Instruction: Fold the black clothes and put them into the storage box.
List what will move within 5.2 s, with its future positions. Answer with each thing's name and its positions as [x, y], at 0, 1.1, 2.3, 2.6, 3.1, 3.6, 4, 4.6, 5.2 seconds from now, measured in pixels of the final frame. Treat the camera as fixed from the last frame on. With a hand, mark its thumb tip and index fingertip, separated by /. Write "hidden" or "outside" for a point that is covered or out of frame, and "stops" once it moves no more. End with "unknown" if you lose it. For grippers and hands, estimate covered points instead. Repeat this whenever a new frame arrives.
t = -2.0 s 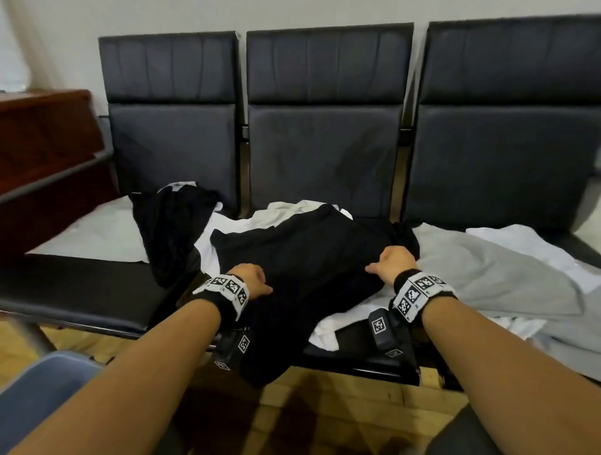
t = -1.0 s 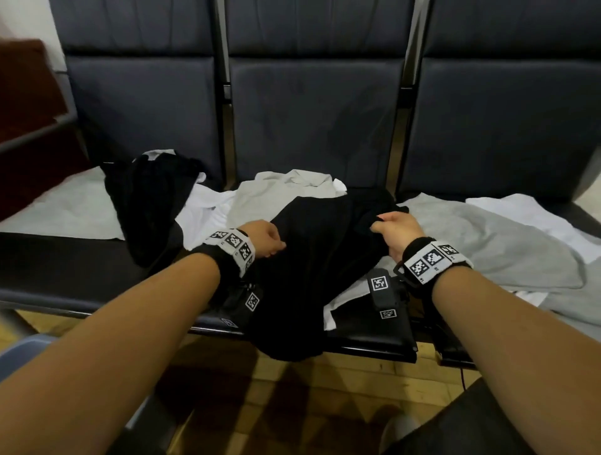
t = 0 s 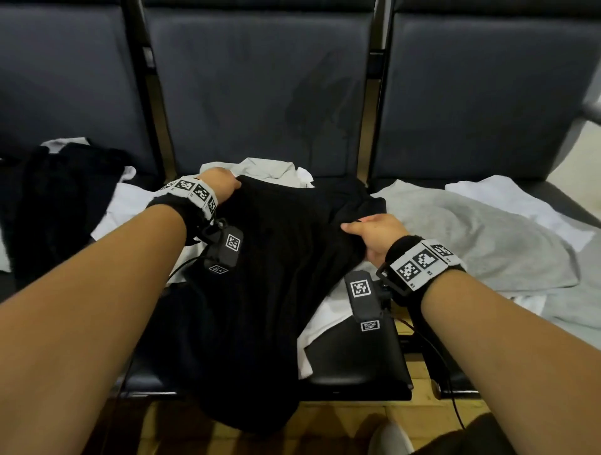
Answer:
black shirt: [263, 277] [215, 311] [224, 277] [236, 273] [240, 154] [234, 209] [238, 275] [245, 269] [252, 277]
left hand: [236, 184]/[231, 185] outside outside [4, 162]/outside outside [5, 216]/[14, 210] [52, 398]/[64, 385] [171, 248]/[168, 253] [185, 211]/[176, 192]
right hand: [335, 228]/[343, 233] [348, 157]/[356, 157] [402, 117]/[408, 105] [380, 148]/[391, 140] [386, 19]/[391, 20] [402, 183]/[408, 189] [384, 318]/[385, 299] [313, 204]/[324, 208] [276, 191]/[279, 177]

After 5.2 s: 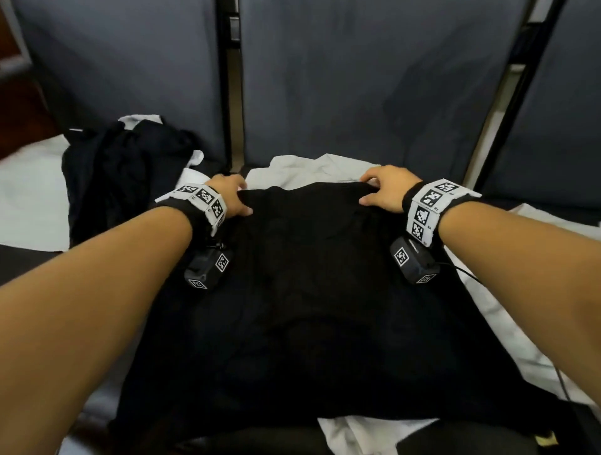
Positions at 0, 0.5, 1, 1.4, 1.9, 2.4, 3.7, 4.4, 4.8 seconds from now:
black shirt: [315, 300] [309, 297] [296, 308] [305, 301] [313, 294] [312, 345] [317, 360] [300, 342] [299, 351]
left hand: [250, 210]/[243, 185] [238, 175]/[235, 178] [223, 178]/[232, 175] [197, 172]/[198, 178] [196, 179]/[192, 185] [168, 278]/[174, 271] [158, 366]/[132, 359] [165, 345]/[139, 337] [127, 339]/[111, 346]
right hand: [359, 200]/[363, 182] [344, 196]/[357, 168] [315, 211]/[325, 212] [348, 201]/[365, 202] [390, 173]/[404, 176] [436, 284]/[435, 271] [532, 386]/[488, 364] [304, 404]/[311, 335] [236, 433]/[259, 360]

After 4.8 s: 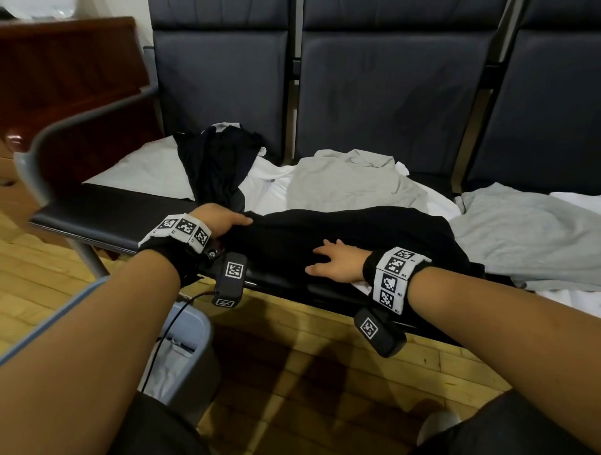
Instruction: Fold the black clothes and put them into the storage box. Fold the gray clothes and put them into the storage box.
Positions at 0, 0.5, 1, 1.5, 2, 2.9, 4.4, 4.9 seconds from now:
black shirt: [338, 236] [381, 240] [393, 242] [381, 245] [394, 217] [167, 242] [177, 361] [177, 361]
left hand: [252, 219]/[238, 229] [384, 187]/[378, 175] [377, 202]/[359, 213] [373, 202]/[347, 221] [401, 169]/[406, 166] [82, 230]/[94, 220] [87, 266]/[85, 271] [294, 210]/[296, 216]
right hand: [305, 268]/[313, 249] [420, 166]/[398, 202] [441, 209]/[447, 209] [437, 219]/[452, 230] [448, 215]/[450, 219] [162, 209]/[175, 207] [145, 227]/[147, 231] [340, 217]/[344, 203]

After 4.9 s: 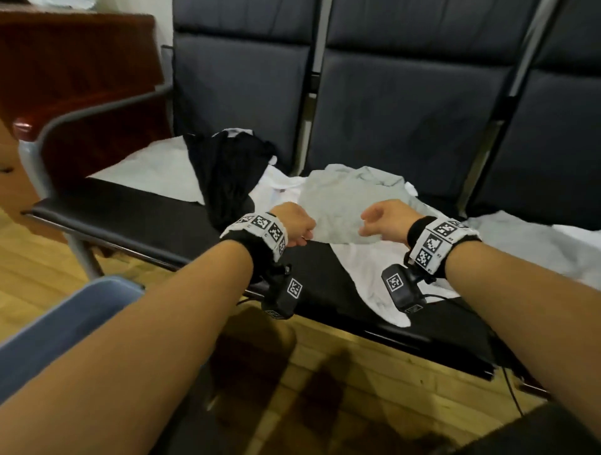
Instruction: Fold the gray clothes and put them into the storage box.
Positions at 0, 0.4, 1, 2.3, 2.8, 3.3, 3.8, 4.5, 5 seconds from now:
gray tank top: [347, 200] [347, 200] [370, 196] [375, 231] [385, 185] [435, 69] [360, 228] [348, 240] [350, 239]
left hand: [313, 225]/[315, 232] [355, 251]/[338, 234] [334, 212]/[334, 213] [310, 230]/[298, 235] [307, 144]/[314, 143] [352, 43]/[362, 36] [311, 239]/[313, 244] [299, 238]/[297, 229] [298, 231]/[294, 230]
right hand: [357, 235]/[361, 222] [390, 257]/[397, 243] [378, 235]/[391, 207] [451, 216]/[443, 218] [462, 160]/[463, 162] [525, 58]/[508, 66] [405, 266]/[396, 256] [340, 185]/[350, 185] [348, 172]/[354, 174]

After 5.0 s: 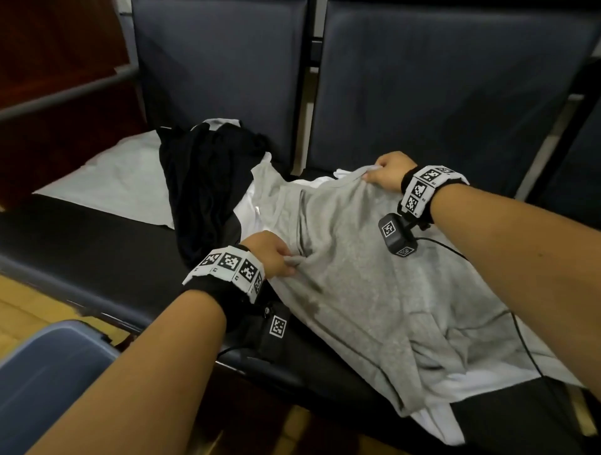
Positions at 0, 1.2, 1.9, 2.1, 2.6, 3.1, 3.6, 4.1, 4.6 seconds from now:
gray tank top: [366, 277] [433, 235] [478, 220] [478, 234] [407, 235] [428, 143] [433, 186] [392, 298] [391, 305]
left hand: [295, 268]/[290, 264] [251, 71]/[244, 54] outside outside [276, 108]/[268, 110] outside [236, 151]/[247, 153] [226, 365]/[232, 354] [268, 235]/[274, 236]
right hand: [362, 177]/[371, 179] outside outside outside outside outside outside outside/[598, 420] [519, 220]/[529, 231]

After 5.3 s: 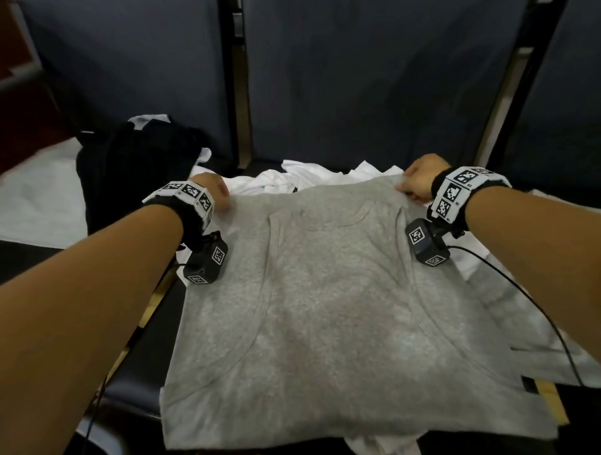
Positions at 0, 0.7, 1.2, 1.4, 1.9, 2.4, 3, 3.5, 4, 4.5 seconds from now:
gray tank top: [333, 314] [336, 294] [341, 354] [348, 359] [344, 359] [316, 344] [319, 334] [417, 385] [396, 333] [389, 320]
left hand: [231, 201]/[226, 192] [193, 169]/[178, 166] [128, 316]/[138, 319] [158, 401]/[165, 399] [167, 434]/[146, 433] [199, 359]/[164, 365] [193, 304]/[174, 313] [442, 311]/[449, 339] [360, 299]/[356, 296] [366, 288]/[329, 309]
right hand: [394, 187]/[404, 188] [459, 155]/[447, 142] [537, 294]/[549, 299] [537, 363]/[549, 370] [535, 395]/[540, 402] [353, 388]/[353, 368] [312, 400]/[310, 387] [464, 250]/[399, 296] [423, 351]/[414, 307] [431, 303]/[440, 306]

